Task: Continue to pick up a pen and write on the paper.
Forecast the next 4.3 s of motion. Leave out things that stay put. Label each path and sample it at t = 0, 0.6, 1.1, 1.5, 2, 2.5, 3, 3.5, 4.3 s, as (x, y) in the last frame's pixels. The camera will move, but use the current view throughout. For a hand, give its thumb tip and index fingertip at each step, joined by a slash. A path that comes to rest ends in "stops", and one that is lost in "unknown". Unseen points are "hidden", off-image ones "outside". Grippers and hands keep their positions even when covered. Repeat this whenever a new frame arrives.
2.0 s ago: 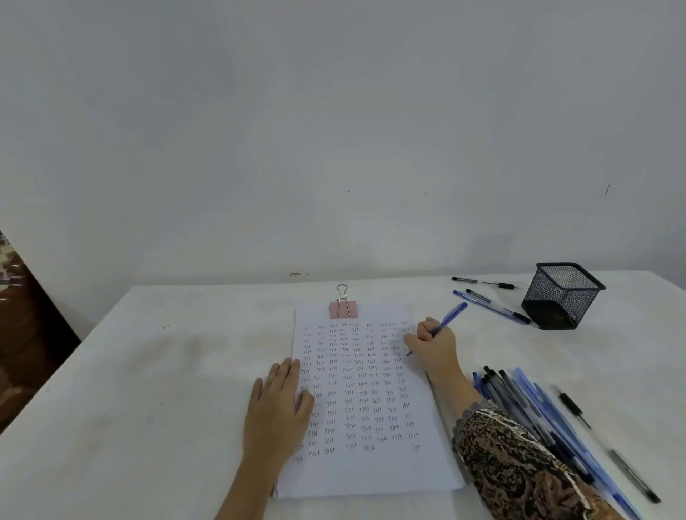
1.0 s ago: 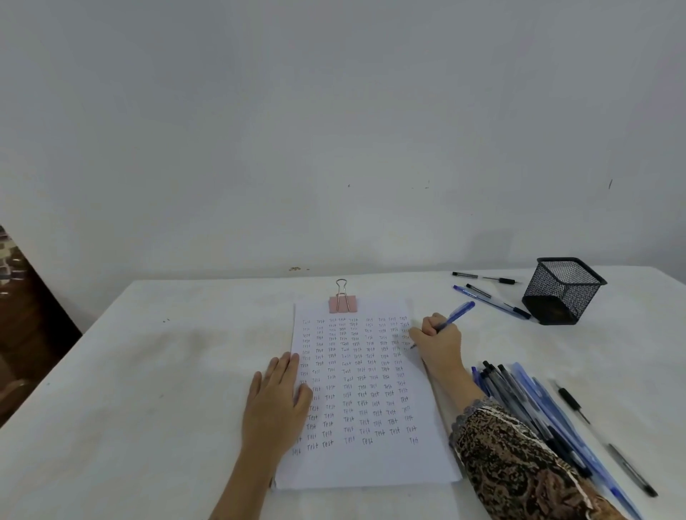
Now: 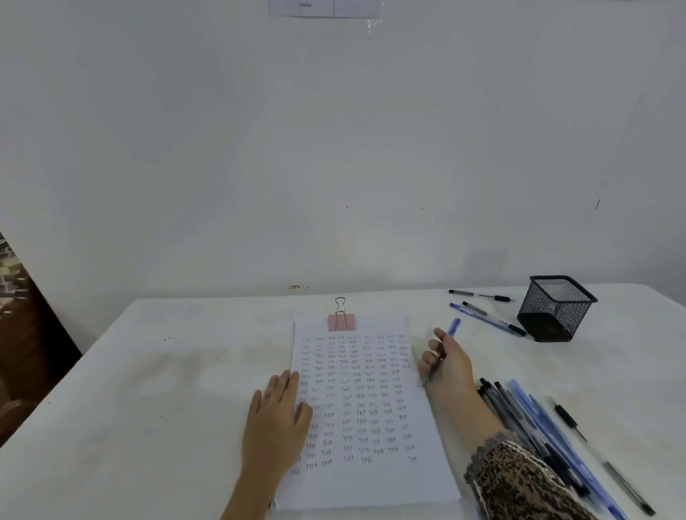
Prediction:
blue ballpoint pen: (443, 351) (481, 361) (482, 405) (483, 411) (483, 411) (483, 411) hidden hidden hidden
blue ballpoint pen: (480, 317) (480, 317) (480, 317) (480, 317) (470, 325) (441, 317) (437, 350) (454, 348) (432, 346)
right hand: (441, 338)/(434, 334) (477, 361)/(469, 372) (499, 411)/(494, 400) (489, 345)/(493, 349) (469, 323)/(470, 320) (458, 275)/(448, 298) (468, 331)/(420, 329) (415, 340)/(429, 338) (405, 363)/(424, 359)

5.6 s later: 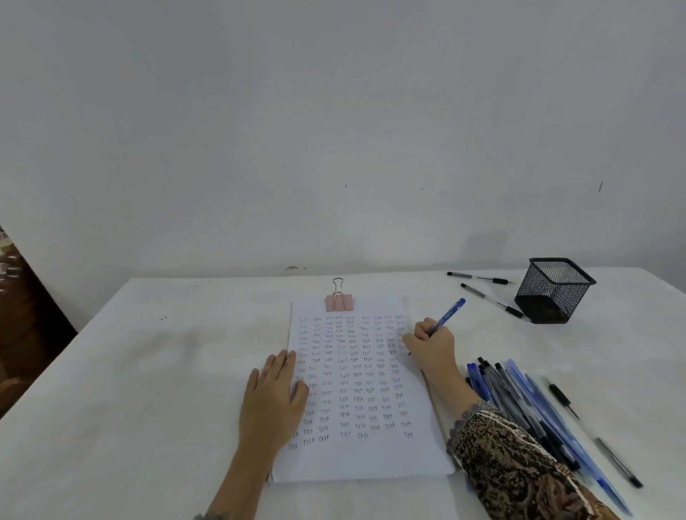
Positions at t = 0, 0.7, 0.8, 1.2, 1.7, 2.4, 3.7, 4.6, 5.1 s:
blue ballpoint pen: (438, 325) (437, 329) (446, 334) (451, 341) (532, 390) hidden hidden hidden hidden
black-grip clear pen: (493, 301) (493, 301) (493, 301) (493, 301) (493, 301) (490, 299) (445, 328) (440, 333) (454, 336)
right hand: (412, 342)/(429, 339) (437, 320)/(426, 316) (447, 320)/(435, 314) (452, 327)/(438, 334) (537, 391)/(536, 381) (489, 307)/(484, 297) (451, 308)/(435, 320) (455, 315)/(415, 309) (414, 345)/(441, 340)

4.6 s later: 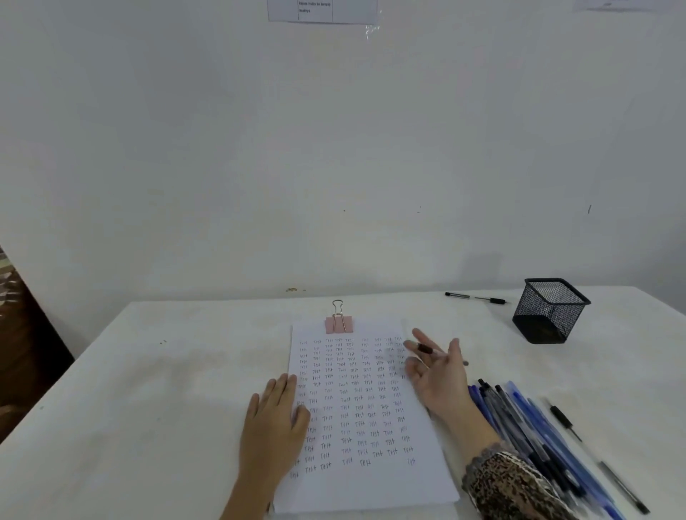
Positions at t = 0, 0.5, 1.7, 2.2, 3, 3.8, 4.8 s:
black-grip clear pen: (439, 355) (454, 358) (446, 357) (446, 357) (432, 358) (524, 395) hidden
right hand: (454, 336)/(415, 331) (415, 367)/(441, 362) (412, 372)/(438, 370) (416, 374)/(438, 369) (435, 338)/(423, 332) (511, 390)/(517, 381) (471, 309)/(468, 318)

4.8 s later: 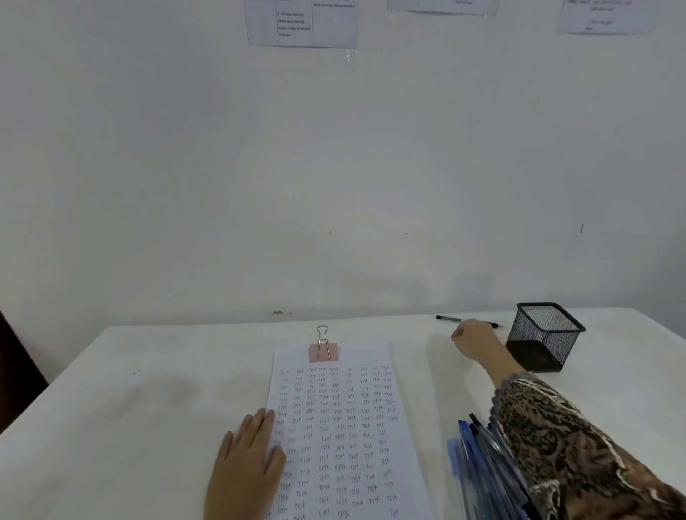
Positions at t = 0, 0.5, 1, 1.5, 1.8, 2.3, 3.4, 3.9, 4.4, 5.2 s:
black-grip clear pen: (468, 321) (468, 322) (432, 318) (389, 341) (395, 375) (437, 396) (428, 411) (438, 397) (435, 389) (426, 402)
left hand: (271, 453)/(266, 392) (278, 457)/(275, 424) (274, 442)/(266, 388) (273, 449)/(267, 398) (273, 427)/(266, 395) (274, 416)/(265, 386) (271, 426)/(266, 388) (272, 423)/(266, 389) (273, 425)/(265, 390) (273, 418)/(266, 388)
right hand: (462, 334)/(458, 343) (456, 322)/(448, 311) (419, 312)/(412, 306) (379, 328)/(369, 316) (407, 339)/(388, 330) (457, 362)/(448, 354) (434, 361)/(413, 377) (400, 380)/(397, 382) (397, 393)/(409, 389) (396, 415)/(419, 413)

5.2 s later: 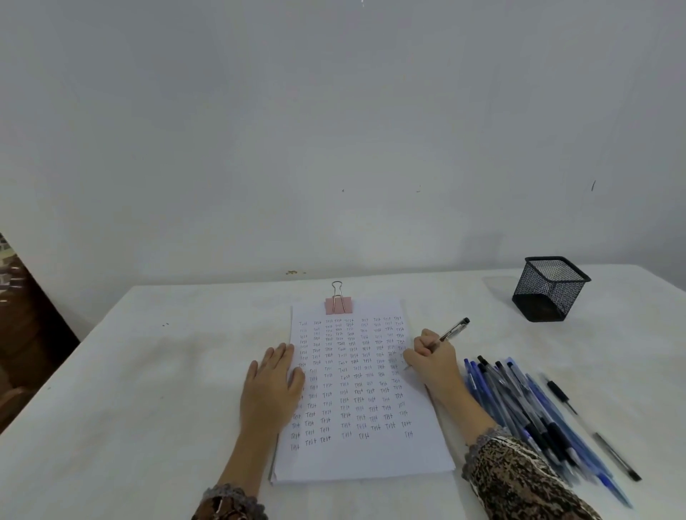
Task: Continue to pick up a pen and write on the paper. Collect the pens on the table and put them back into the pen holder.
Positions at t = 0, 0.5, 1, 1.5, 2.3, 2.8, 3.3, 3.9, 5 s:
black-grip clear pen: (439, 342) (441, 341) (442, 338) (442, 340) (469, 339) (426, 354) (423, 365) (535, 381) hidden
bunch of blue and black pens: (530, 415) (530, 415) (530, 415) (530, 415) (530, 415) (530, 415) (530, 415) (530, 415) (636, 427)
bunch of blue and black pens: hidden hidden hidden hidden hidden hidden hidden (490, 423) (512, 418)
left hand: (296, 361)/(287, 337) (294, 363)/(287, 336) (294, 363)/(287, 336) (294, 362)/(287, 335) (296, 362)/(286, 336) (293, 370)/(286, 336) (293, 370)/(290, 351) (409, 412)/(398, 359) (534, 407)/(475, 364)
right hand: (409, 359)/(431, 355) (414, 358)/(435, 356) (417, 355)/(435, 353) (416, 355)/(435, 353) (446, 320)/(450, 348) (435, 344)/(417, 330) (428, 349)/(412, 346) (520, 366)/(526, 375) (513, 390)/(537, 385)

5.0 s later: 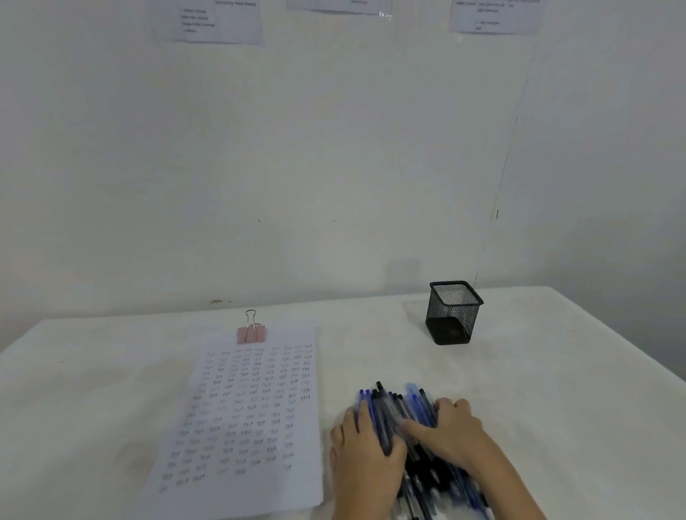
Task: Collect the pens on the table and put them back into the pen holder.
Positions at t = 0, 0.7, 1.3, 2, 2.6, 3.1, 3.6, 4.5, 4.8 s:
bunch of blue and black pens: (432, 450) (432, 445) (433, 447) (433, 441) (432, 430) (459, 407) (465, 410) (464, 407) (451, 448)
bunch of blue and black pens: (389, 445) (391, 442) (387, 444) (390, 447) (391, 449) (391, 448) (387, 444) (380, 424) (372, 415)
left hand: (397, 433)/(364, 391) (399, 425)/(366, 391) (389, 424)/(361, 389) (397, 426)/(365, 390) (402, 425)/(366, 390) (423, 430)/(359, 391) (430, 439)/(358, 392) (390, 437)/(364, 399) (379, 422)/(357, 387)
right hand: (398, 416)/(431, 409) (400, 427)/(426, 411) (399, 431)/(429, 407) (397, 430)/(429, 407) (414, 417)/(428, 399) (428, 393)/(434, 375) (434, 400)/(446, 377) (435, 401)/(447, 379) (422, 444)/(425, 425)

